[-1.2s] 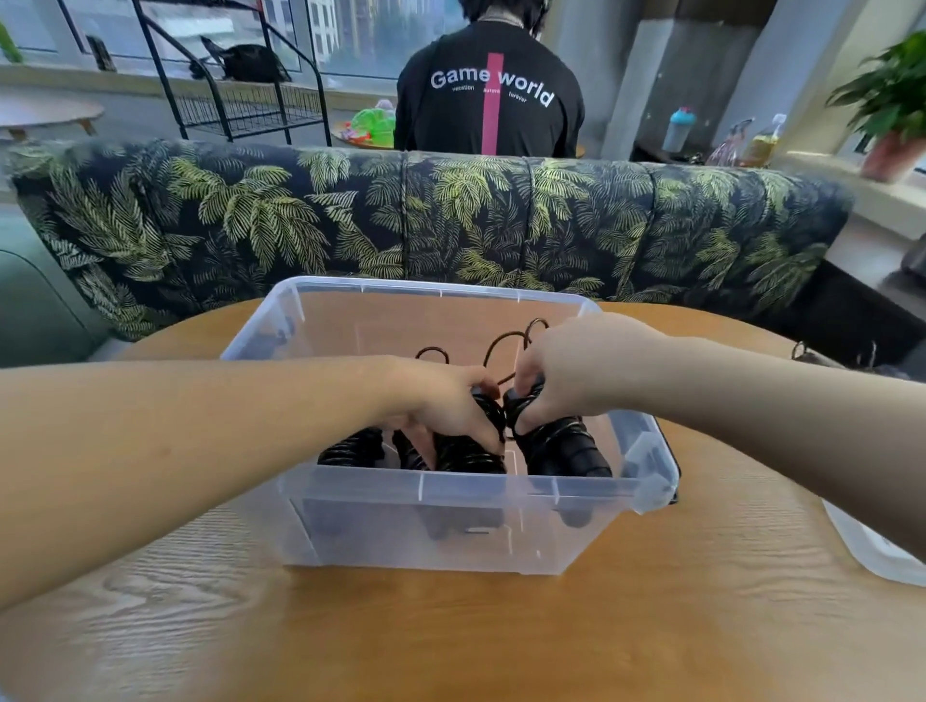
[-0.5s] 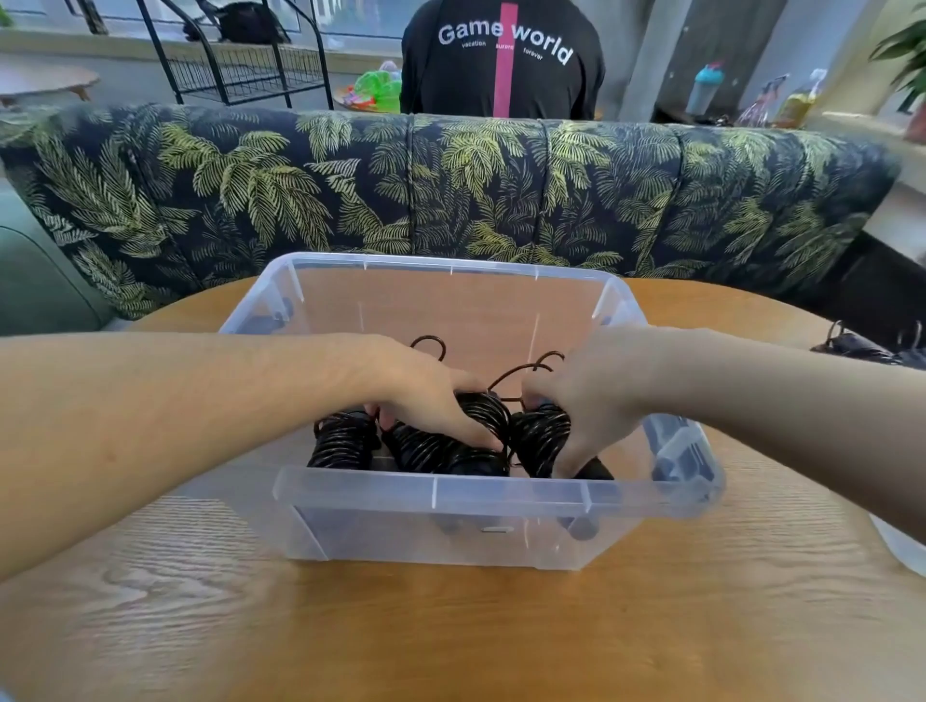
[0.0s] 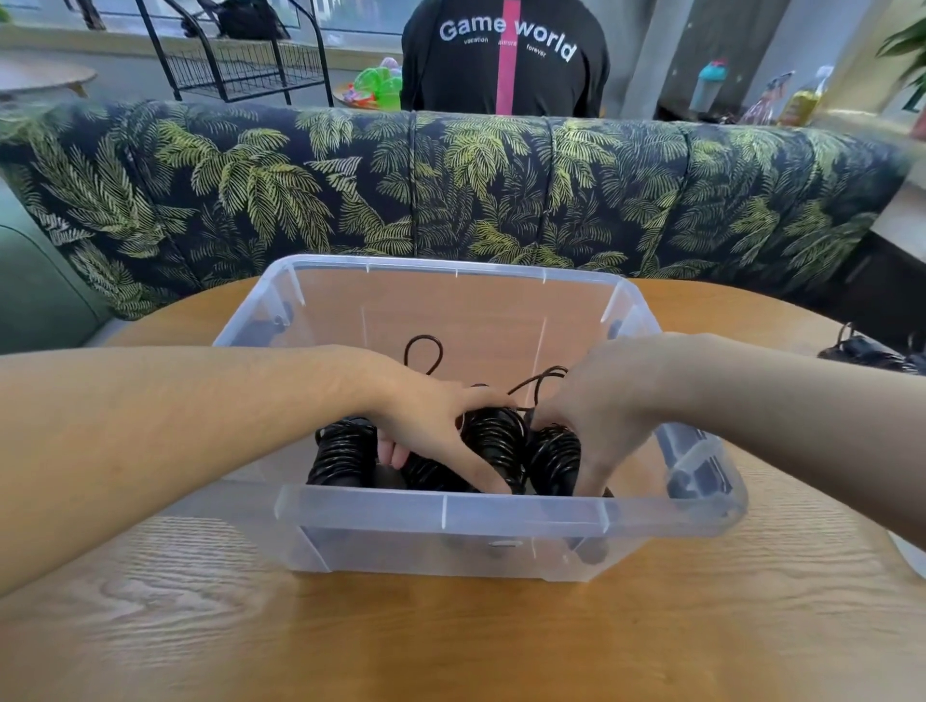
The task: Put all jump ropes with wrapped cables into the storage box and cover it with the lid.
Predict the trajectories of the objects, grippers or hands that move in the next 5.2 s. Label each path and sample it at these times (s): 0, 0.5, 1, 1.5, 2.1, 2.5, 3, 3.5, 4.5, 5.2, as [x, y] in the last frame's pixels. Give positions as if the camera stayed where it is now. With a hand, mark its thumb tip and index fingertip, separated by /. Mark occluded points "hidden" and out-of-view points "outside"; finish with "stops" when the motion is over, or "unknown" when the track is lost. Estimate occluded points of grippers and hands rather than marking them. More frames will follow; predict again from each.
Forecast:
black wrapped jump rope: [556, 463] [554, 465] [592, 480] stops
black wrapped jump rope: [871, 355] [871, 355] [871, 355] [871, 355] [910, 394] [886, 405] outside [767, 348] [367, 416] [517, 467]
black wrapped jump rope: [917, 360] [917, 360] [917, 360] [917, 360] [908, 394] [888, 397] [889, 410] [744, 336] [462, 405] hidden
left hand: [509, 488]/[518, 397] [509, 478]/[502, 429] [597, 381]/[581, 376] outside/[915, 393] outside/[911, 346] outside/[891, 351] outside [823, 345]/[801, 272] [411, 448]/[403, 359] [775, 425]/[763, 403]
right hand: [567, 507]/[533, 431] [571, 502]/[542, 434] [625, 372]/[592, 344] outside/[887, 433] outside outside outside [883, 338]/[851, 308] [430, 423]/[427, 384] [784, 404]/[769, 425]

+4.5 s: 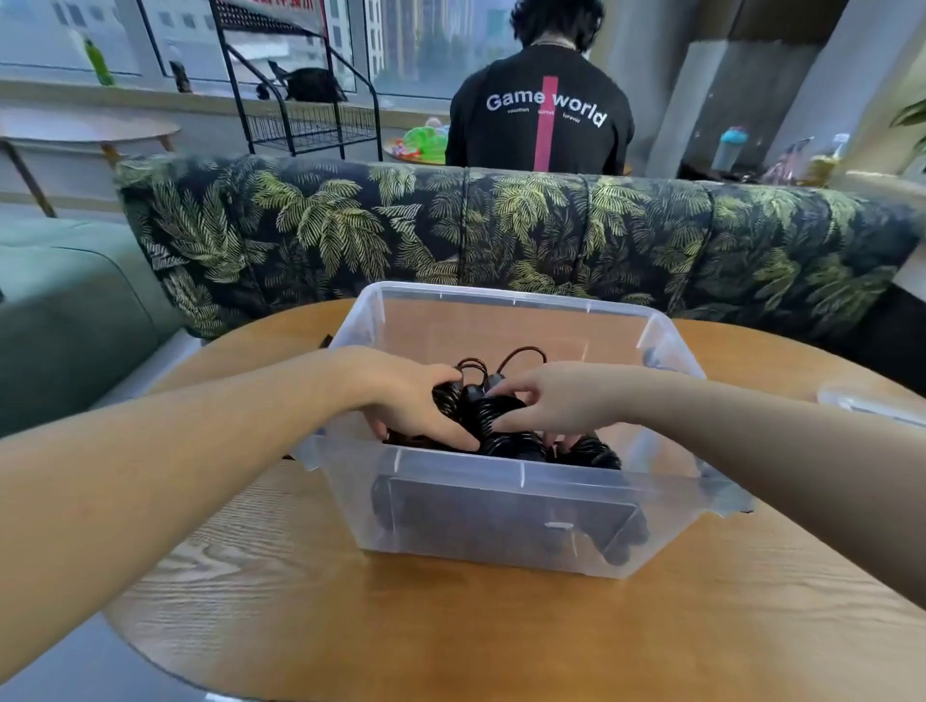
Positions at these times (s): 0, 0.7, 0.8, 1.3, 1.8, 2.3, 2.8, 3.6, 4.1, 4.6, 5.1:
black wrapped jump rope: [441, 412] [576, 448] hidden hidden hidden hidden hidden hidden hidden hidden hidden
clear plastic lid with black handle: [875, 407] [875, 407] [875, 407] [875, 407] outside outside outside outside [872, 402] [551, 333] [495, 355]
left hand: [475, 442]/[464, 372] [790, 430]/[779, 411] [885, 453]/[855, 408] outside [912, 577]/outside [895, 597]/[915, 486] outside/[881, 362] [897, 427]/[874, 336] [763, 301]/[794, 289] [438, 278]/[438, 258] [377, 313]/[379, 304]
right hand: [491, 423]/[484, 394] [796, 410]/[784, 425] [883, 445]/[866, 456] outside outside outside outside outside outside [781, 362]/[752, 342] [683, 351]/[659, 347]

